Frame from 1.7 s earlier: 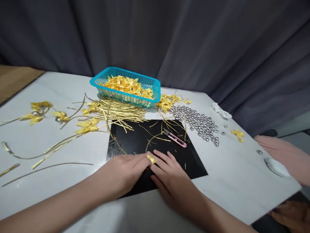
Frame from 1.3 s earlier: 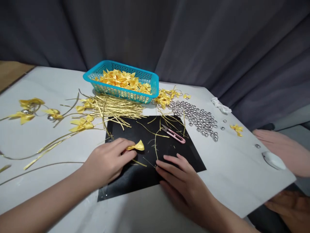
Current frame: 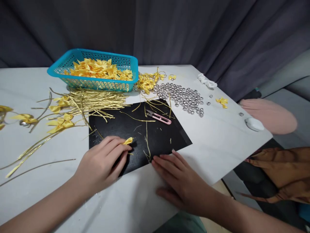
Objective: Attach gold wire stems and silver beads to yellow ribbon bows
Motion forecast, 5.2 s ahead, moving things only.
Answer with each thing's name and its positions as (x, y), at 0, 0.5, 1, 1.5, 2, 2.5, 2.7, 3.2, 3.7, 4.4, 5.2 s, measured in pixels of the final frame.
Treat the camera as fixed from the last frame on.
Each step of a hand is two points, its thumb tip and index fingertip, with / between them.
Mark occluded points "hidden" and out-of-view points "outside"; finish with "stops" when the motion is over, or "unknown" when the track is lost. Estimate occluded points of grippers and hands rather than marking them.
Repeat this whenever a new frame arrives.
yellow ribbon bow: (128, 141) (156, 178) (146, 177) (144, 176) (144, 169) (141, 156) (135, 147) (133, 141) (130, 137) (137, 144) (134, 146)
thin gold wire stem: (147, 144) (151, 160) (149, 162) (150, 163) (145, 161) (146, 164) (146, 167) (143, 146) (172, 135) (155, 128) (134, 138)
left hand: (124, 152)/(129, 150) (150, 187)/(151, 186) (140, 184)/(145, 181) (139, 181)/(146, 178) (140, 173)/(141, 174) (139, 166)/(138, 170) (135, 159)/(135, 164) (130, 154)/(132, 159) (129, 150)/(135, 152) (135, 152)/(142, 158) (137, 153)/(130, 138)
right hand: (157, 190)/(151, 163) (171, 213)/(159, 196) (191, 213)/(172, 200) (199, 214)/(180, 206) (202, 191)/(184, 180) (196, 218)/(182, 228) (178, 174)/(174, 176) (179, 129)/(172, 127) (199, 93)/(198, 89) (182, 85)/(175, 90) (136, 140)/(136, 144)

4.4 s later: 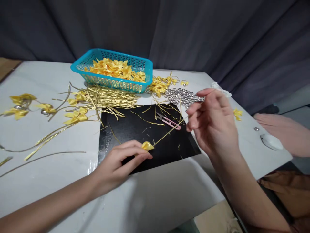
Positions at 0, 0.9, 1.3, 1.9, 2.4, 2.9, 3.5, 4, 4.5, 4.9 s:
yellow ribbon bow: (147, 146) (145, 148) (148, 138) (144, 140) (139, 139) (148, 148) (142, 141) stops
thin gold wire stem: (169, 133) (147, 140) hidden hidden hidden hidden hidden hidden hidden hidden
left hand: (145, 154)/(152, 161) (147, 155)/(140, 139) (141, 144)/(133, 140) (144, 148)/(144, 141) (140, 139)/(141, 134) (153, 154)/(151, 148) (143, 139)/(138, 144) stops
right hand: (206, 92)/(196, 97) (148, 142)/(147, 146) (150, 133)/(148, 136) (150, 140)/(144, 141) (153, 137)/(149, 139) (150, 130)/(149, 132) (162, 131)/(154, 126) (156, 144)/(152, 152) stops

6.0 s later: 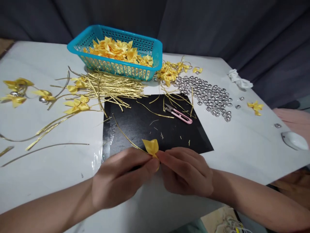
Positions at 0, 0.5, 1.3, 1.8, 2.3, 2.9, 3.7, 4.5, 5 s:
yellow ribbon bow: (152, 148) (154, 146) (148, 132) (150, 137) (151, 136) (150, 135) (150, 140) (151, 141) (154, 144)
right hand: (163, 155)/(152, 156) (157, 150)/(150, 151) (160, 143)/(152, 141) (164, 140)/(159, 150) (168, 139)/(162, 148) (169, 140)/(162, 149) (162, 149)/(153, 145) (160, 152)/(154, 152) (160, 150)/(152, 149)

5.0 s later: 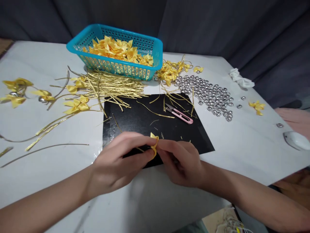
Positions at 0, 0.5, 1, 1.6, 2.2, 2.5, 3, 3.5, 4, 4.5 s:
yellow ribbon bow: (154, 145) (154, 141) (147, 136) (148, 133) (150, 137) (149, 137) (149, 137) (149, 136) (149, 136) (150, 140)
left hand: (145, 153)/(158, 152) (142, 147)/(150, 147) (140, 141)/(144, 141) (154, 137)/(146, 137) (150, 134)/(148, 139) (151, 134)/(147, 138) (150, 135)/(146, 136) (149, 135)/(144, 137) (138, 148)/(148, 151) (142, 151)/(153, 158)
right hand: (161, 151)/(153, 150) (159, 147)/(155, 145) (160, 145)/(151, 141) (160, 140)/(154, 140) (170, 143)/(161, 147) (168, 142)/(160, 149) (169, 142)/(161, 149) (168, 143)/(158, 147) (158, 145)/(150, 142) (159, 149)/(154, 147)

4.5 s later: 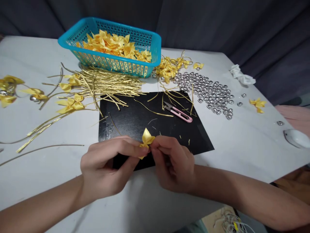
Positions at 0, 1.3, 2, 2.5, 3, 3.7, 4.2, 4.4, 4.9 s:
yellow ribbon bow: (146, 140) (141, 130) stops
left hand: (138, 153)/(148, 160) (138, 130)/(136, 130) stops
right hand: (156, 149)/(150, 148) (153, 138)/(150, 136) (154, 138)/(149, 136) (153, 138)/(149, 137) (154, 140)/(152, 140) (155, 139)/(151, 139) stops

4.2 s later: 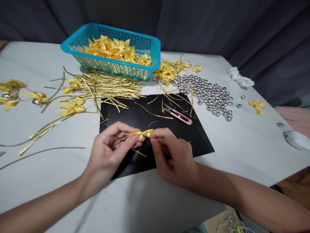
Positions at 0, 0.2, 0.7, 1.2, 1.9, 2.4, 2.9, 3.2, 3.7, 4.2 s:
yellow ribbon bow: (143, 134) (143, 134) (143, 134) (143, 132) (143, 133) (143, 133) (144, 134) (146, 136) (152, 144) (150, 147)
left hand: (140, 134)/(137, 135) (140, 134)/(137, 134) (140, 133)/(138, 134) (141, 133)/(138, 133) (142, 133)/(140, 134) (141, 133)/(139, 134) (142, 135)/(141, 135) (136, 144)/(144, 143) (144, 158)/(152, 165) (148, 151)/(154, 168)
right hand: (154, 142)/(151, 141) (155, 142)/(151, 142) (154, 141)/(151, 141) (154, 141)/(151, 141) (154, 141)/(151, 141) (155, 141)/(152, 141) (154, 141)/(151, 141) (154, 147)/(149, 145) (156, 156)/(151, 156) (152, 153)/(149, 161)

